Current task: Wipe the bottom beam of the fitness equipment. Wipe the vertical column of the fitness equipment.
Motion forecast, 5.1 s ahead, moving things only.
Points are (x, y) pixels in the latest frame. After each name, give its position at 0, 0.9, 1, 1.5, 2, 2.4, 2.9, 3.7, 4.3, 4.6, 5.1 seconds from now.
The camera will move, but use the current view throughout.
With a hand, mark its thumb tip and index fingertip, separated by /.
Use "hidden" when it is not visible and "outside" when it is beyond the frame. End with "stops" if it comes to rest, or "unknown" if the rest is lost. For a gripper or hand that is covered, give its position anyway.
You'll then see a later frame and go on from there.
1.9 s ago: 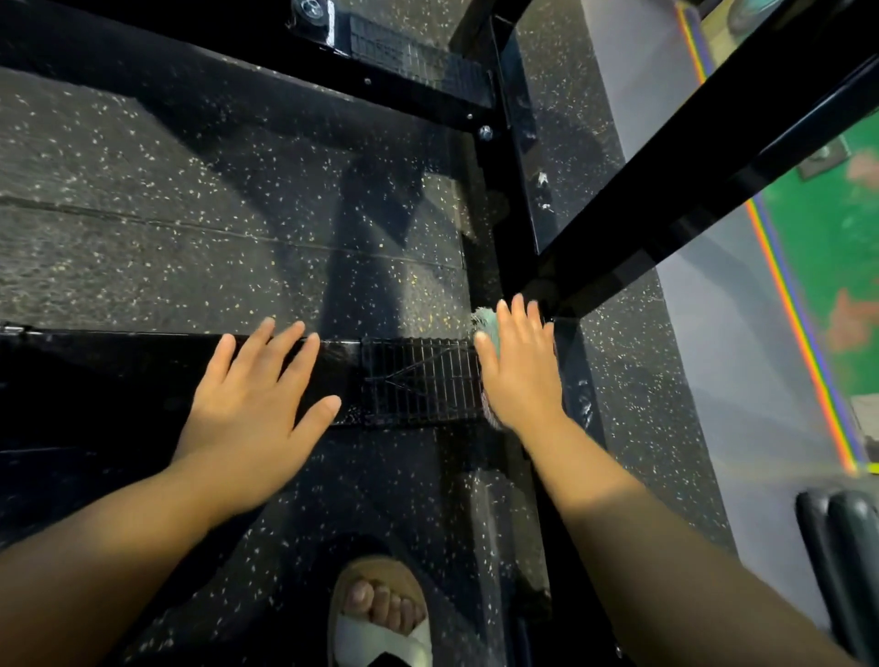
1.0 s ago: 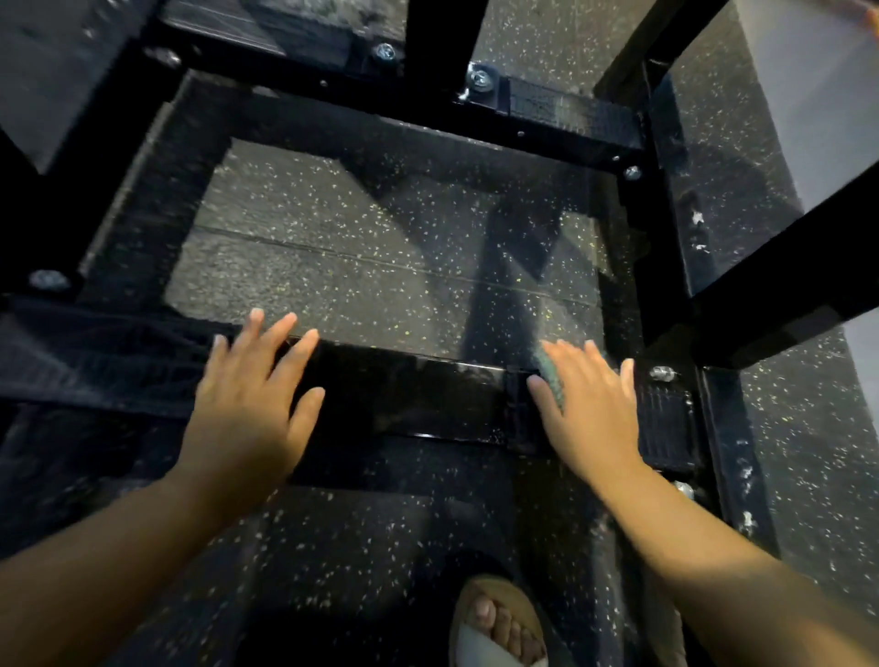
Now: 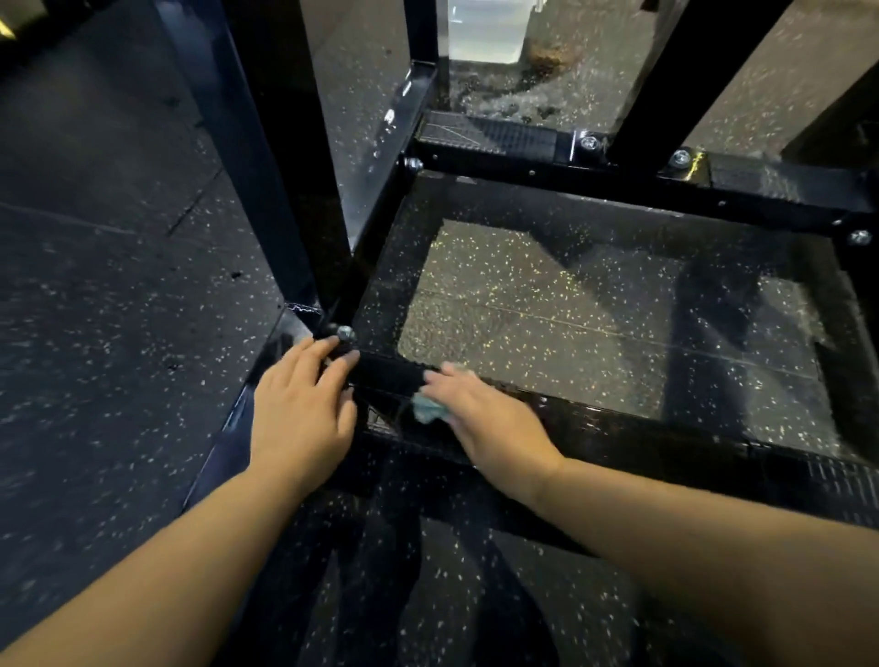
teal-grey cleaning cloth: (435, 397) (424, 395) (432, 400) (412, 290) (313, 85) outside outside outside outside outside outside
left hand: (348, 391)/(347, 368) (325, 347)/(325, 347) (331, 351)/(329, 346) (287, 290)/(274, 263) outside outside outside outside outside outside outside
right hand: (439, 403)/(420, 381) (413, 441)/(402, 388) (453, 432)/(415, 379) (382, 263)/(385, 242) (285, 69)/(331, 38) outside outside outside outside unknown

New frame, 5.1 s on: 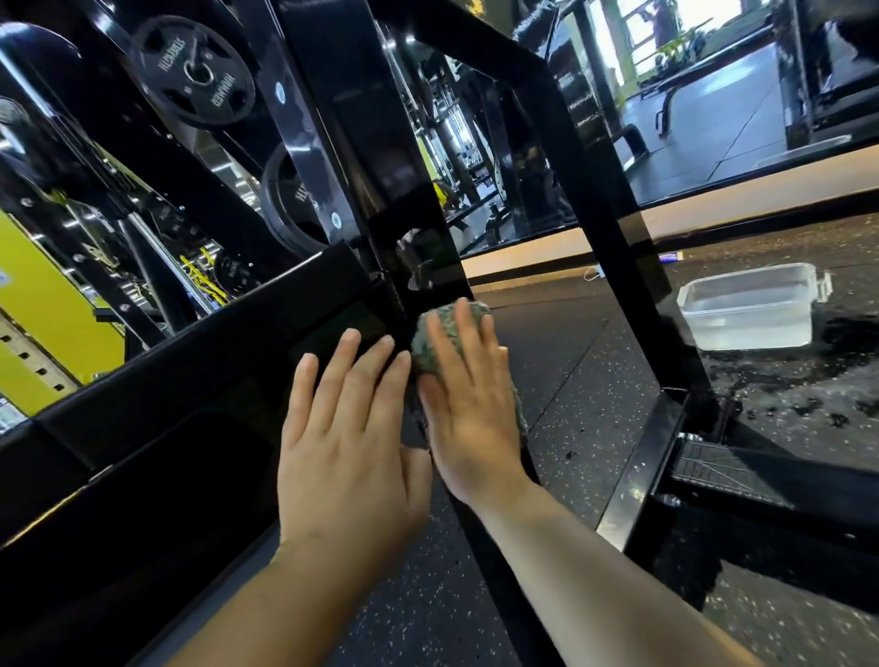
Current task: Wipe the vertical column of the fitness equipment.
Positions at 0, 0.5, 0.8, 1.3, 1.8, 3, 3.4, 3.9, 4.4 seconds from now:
teal-grey cleaning cloth: (453, 351) (445, 362) (447, 360) (450, 339) (479, 404) (501, 346) (456, 307) (386, 296) (408, 260)
left hand: (405, 432)/(392, 361) (403, 433)/(398, 360) (410, 455)/(409, 376) (416, 452)/(412, 375) (449, 501)/(454, 444) (450, 426)/(445, 383) (380, 365)/(388, 320) (358, 394)/(357, 325) (345, 315)/(320, 275)
right hand: (421, 366)/(438, 303) (380, 389)/(408, 319) (406, 356)/(441, 292) (425, 323)/(457, 275) (462, 405)/(496, 362) (507, 329)/(516, 297) (440, 317)/(472, 253) (386, 320)/(404, 251) (383, 288)/(415, 224)

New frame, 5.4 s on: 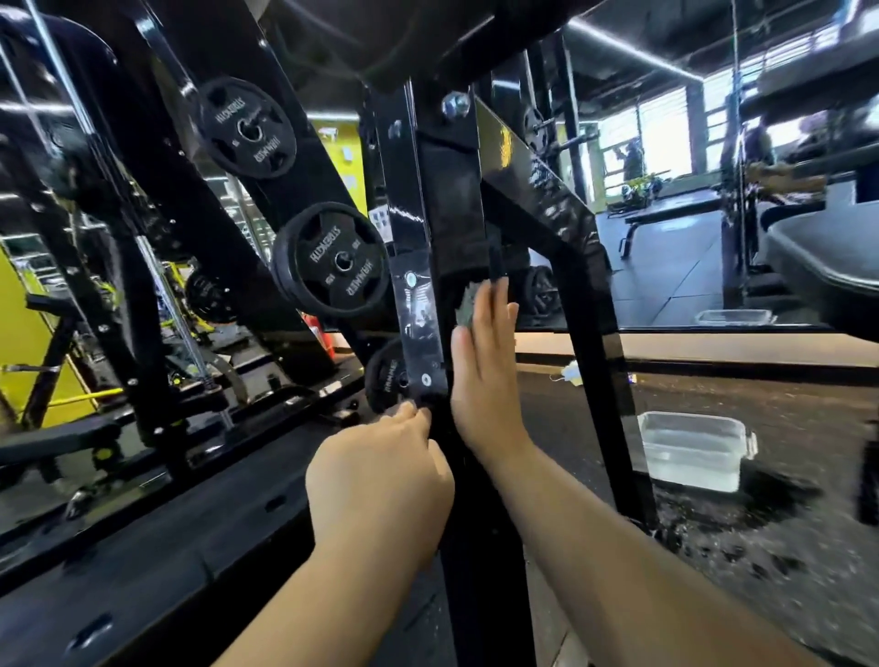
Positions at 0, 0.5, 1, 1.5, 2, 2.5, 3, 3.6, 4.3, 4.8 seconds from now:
teal-grey cleaning cloth: (470, 308) (462, 369) (482, 347) (464, 270) (443, 222) (470, 338) (495, 421) (510, 535) outside outside
left hand: (418, 448)/(431, 458) (421, 406)/(420, 393) (437, 341)/(446, 294) (433, 287)/(438, 266) (420, 300)/(422, 256) (417, 401)/(428, 358) (429, 594)/(429, 536) (450, 654)/(461, 580) outside outside
right hand: (458, 324)/(477, 280) (449, 398)/(475, 343) (466, 367)/(490, 316) (456, 282)/(483, 232) (431, 233)/(454, 173) (459, 347)/(481, 304) (485, 426)/(513, 392) (504, 544)/(530, 508) outside outside

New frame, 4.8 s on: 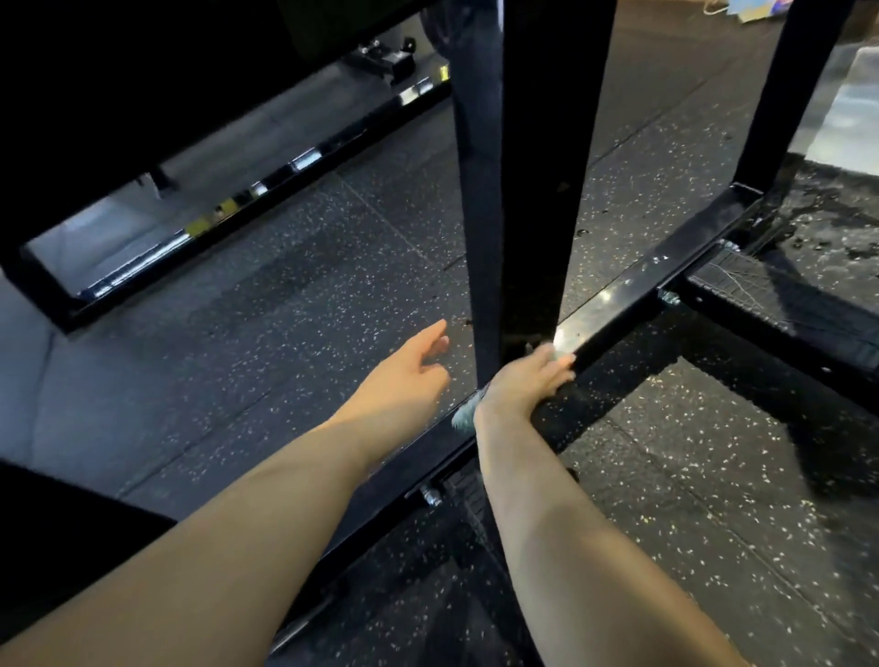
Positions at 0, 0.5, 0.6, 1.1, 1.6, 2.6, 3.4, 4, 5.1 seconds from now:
teal-grey cleaning cloth: (470, 411) (576, 161) (565, 86) outside outside hidden hidden outside hidden
left hand: (435, 372)/(447, 315) (419, 312)/(430, 239) (451, 210)/(450, 114) unknown
right hand: (542, 376)/(550, 361) (562, 168)/(616, 138) (539, 104)/(618, 40) outside outside unknown

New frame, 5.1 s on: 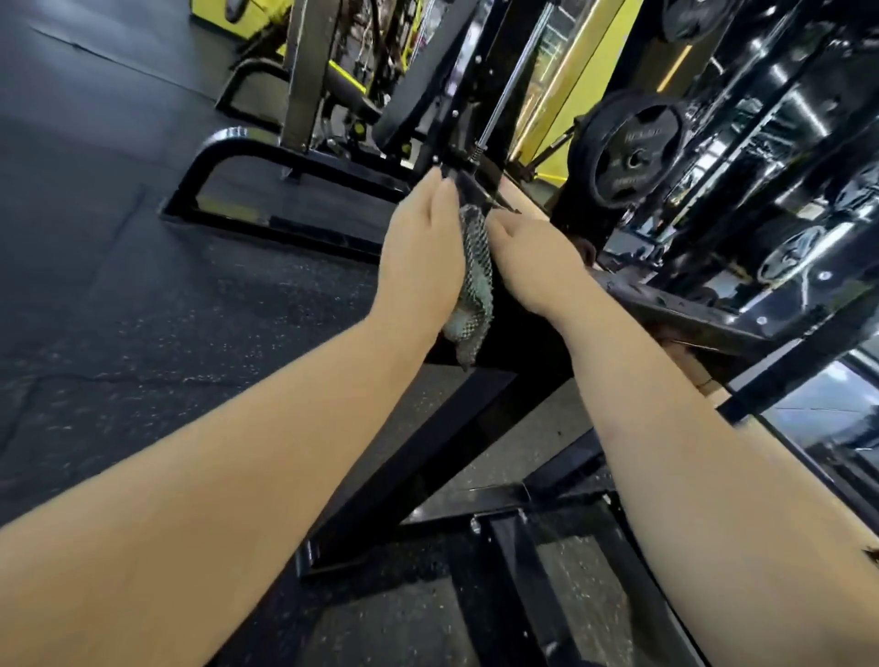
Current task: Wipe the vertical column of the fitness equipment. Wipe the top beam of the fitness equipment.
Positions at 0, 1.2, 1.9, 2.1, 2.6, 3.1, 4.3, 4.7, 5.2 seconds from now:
teal-grey cleaning cloth: (471, 286) (410, 265) (475, 261) (472, 273) (488, 263) (599, 280) (589, 290) (533, 287) (523, 224)
left hand: (441, 182)/(438, 160) (466, 234)/(467, 264) (494, 252)/(489, 278) (493, 269)/(493, 288) (509, 255)/(513, 289) (623, 266)/(622, 290) (609, 276)/(634, 317) (586, 249)/(607, 286) (577, 193)/(618, 214)
right hand: (478, 214)/(485, 261) (487, 226)/(485, 252) (531, 225)/(534, 210) (548, 253)/(570, 230) (612, 299)/(574, 345) (601, 309)/(550, 311) (619, 299)/(559, 289) (631, 264)/(604, 292) (556, 148)/(587, 155)

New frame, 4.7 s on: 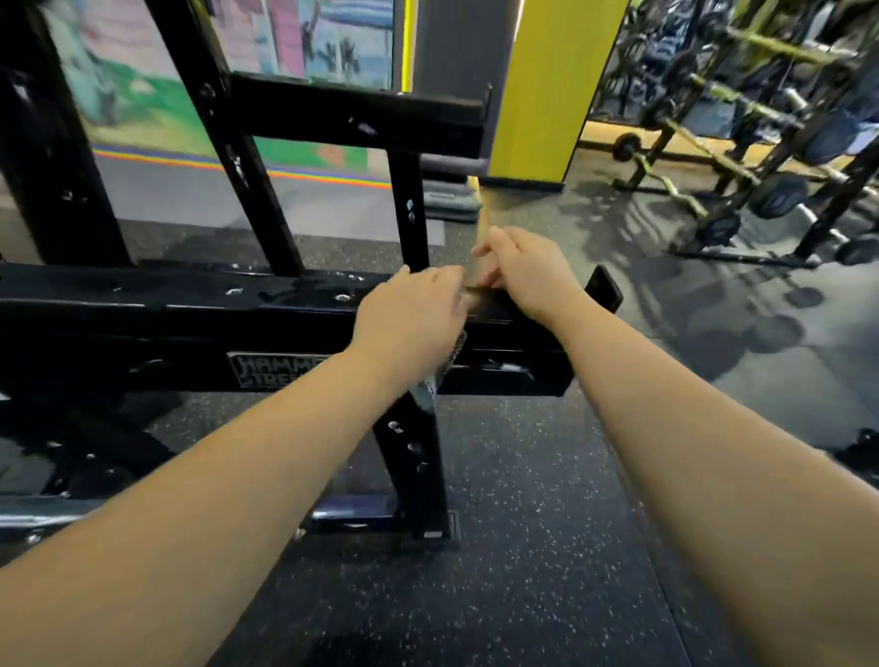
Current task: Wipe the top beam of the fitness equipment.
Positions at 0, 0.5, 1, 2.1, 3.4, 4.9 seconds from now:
teal-grey cleaning cloth: (437, 369) (502, 345) (553, 375) (517, 371) (445, 356) (213, 366)
left hand: (467, 284)/(458, 267) (506, 274)/(498, 235) (437, 332)/(418, 272) (416, 329)/(402, 297) (417, 339)/(401, 304) (51, 291)/(96, 244)
right hand: (490, 231)/(472, 261) (544, 286)/(538, 244) (563, 381)/(571, 337) (486, 361)/(544, 348) (383, 375)/(443, 343) (212, 381)/(201, 341)

